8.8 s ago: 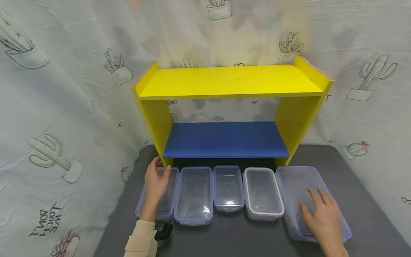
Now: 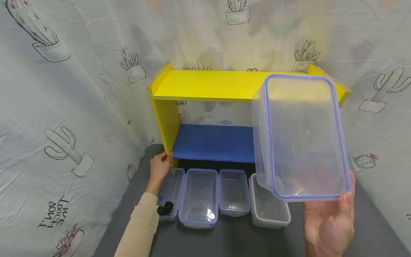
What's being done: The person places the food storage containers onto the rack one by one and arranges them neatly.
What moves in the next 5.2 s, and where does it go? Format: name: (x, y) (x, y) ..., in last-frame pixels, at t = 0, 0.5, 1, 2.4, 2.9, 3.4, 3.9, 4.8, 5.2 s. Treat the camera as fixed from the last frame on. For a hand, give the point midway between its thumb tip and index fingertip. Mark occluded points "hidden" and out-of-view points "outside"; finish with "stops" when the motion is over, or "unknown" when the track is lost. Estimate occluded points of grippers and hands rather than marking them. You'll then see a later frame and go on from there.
large clear container with blue-rimmed lid: (302, 137) (295, 125) (284, 117) (270, 88) (265, 83) (261, 80) (257, 80) (223, 76) (212, 74)
right hand: (348, 181) (340, 166) (336, 151) (323, 90) (314, 77) (305, 71) (300, 77) (250, 88) (239, 86)

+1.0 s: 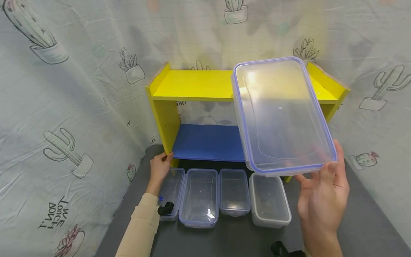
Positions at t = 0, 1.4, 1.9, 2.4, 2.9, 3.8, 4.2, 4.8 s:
large clear container with blue-rimmed lid: (283, 116) (269, 87) (263, 82) (259, 79) (255, 79) (221, 76) (210, 74) (199, 72)
right hand: (334, 149) (321, 89) (311, 75) (303, 69) (298, 76) (247, 87) (236, 86) (219, 84)

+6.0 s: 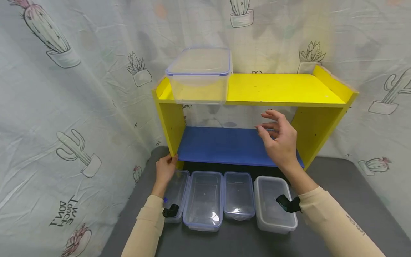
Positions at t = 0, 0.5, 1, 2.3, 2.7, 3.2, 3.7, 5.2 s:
right hand: (262, 119) (265, 144) (270, 167) (285, 193) (283, 200) (288, 199) (293, 204) unknown

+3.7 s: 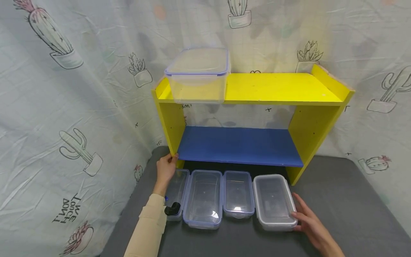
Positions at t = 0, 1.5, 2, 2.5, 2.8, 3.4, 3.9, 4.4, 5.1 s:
clear container with white-rimmed lid: (275, 202) hidden hidden hidden (284, 180) (283, 168) (289, 160) (286, 155) (281, 136)

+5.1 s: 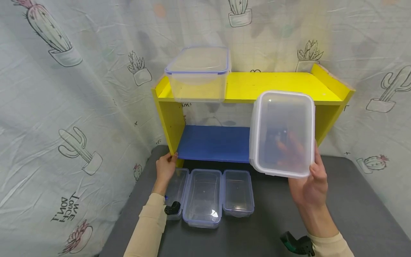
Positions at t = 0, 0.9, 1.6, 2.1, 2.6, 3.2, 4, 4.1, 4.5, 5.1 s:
clear container with white-rimmed lid: (283, 134) (280, 118) (273, 102) (272, 92) (267, 84) (263, 84) (254, 75) (252, 75) (248, 74) (246, 74)
right hand: (305, 145) (304, 125) (300, 103) (303, 84) (295, 72) (284, 84) (265, 82) (264, 81) (258, 81) (257, 80)

